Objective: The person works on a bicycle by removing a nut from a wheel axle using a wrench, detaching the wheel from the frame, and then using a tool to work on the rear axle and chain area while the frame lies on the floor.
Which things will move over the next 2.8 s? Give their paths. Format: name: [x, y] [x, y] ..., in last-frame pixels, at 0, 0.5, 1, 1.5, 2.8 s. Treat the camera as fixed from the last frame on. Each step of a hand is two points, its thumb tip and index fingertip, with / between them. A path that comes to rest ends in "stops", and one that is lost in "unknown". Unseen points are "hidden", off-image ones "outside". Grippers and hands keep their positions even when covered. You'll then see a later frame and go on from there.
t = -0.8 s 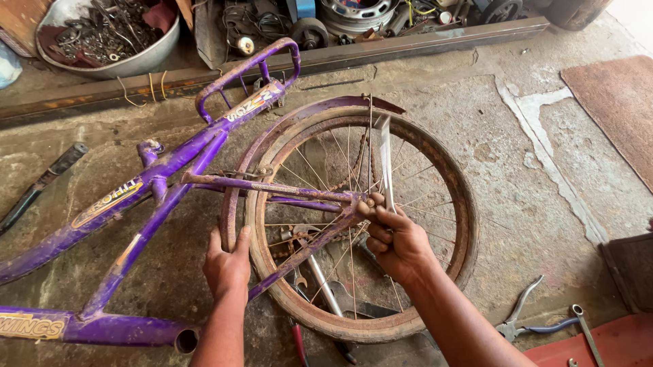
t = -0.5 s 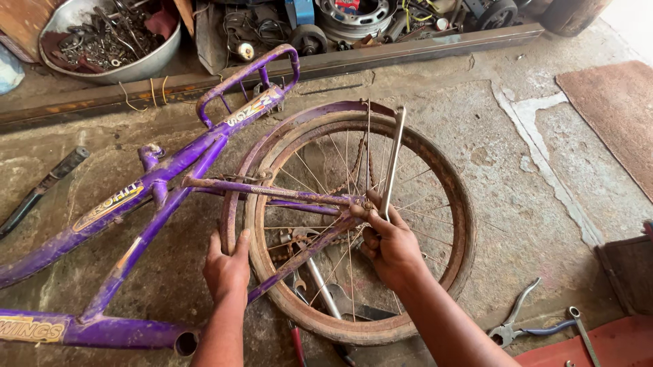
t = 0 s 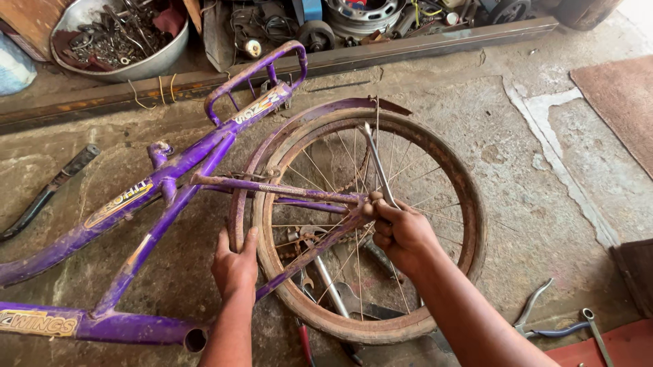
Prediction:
silver ring wrench: [380, 169] [384, 158] [436, 175] [438, 189] [438, 189]
right hand: [383, 201]/[374, 196] [381, 205]/[371, 194] [428, 216]/[429, 216] [375, 217]/[383, 195] [484, 172]/[483, 167]

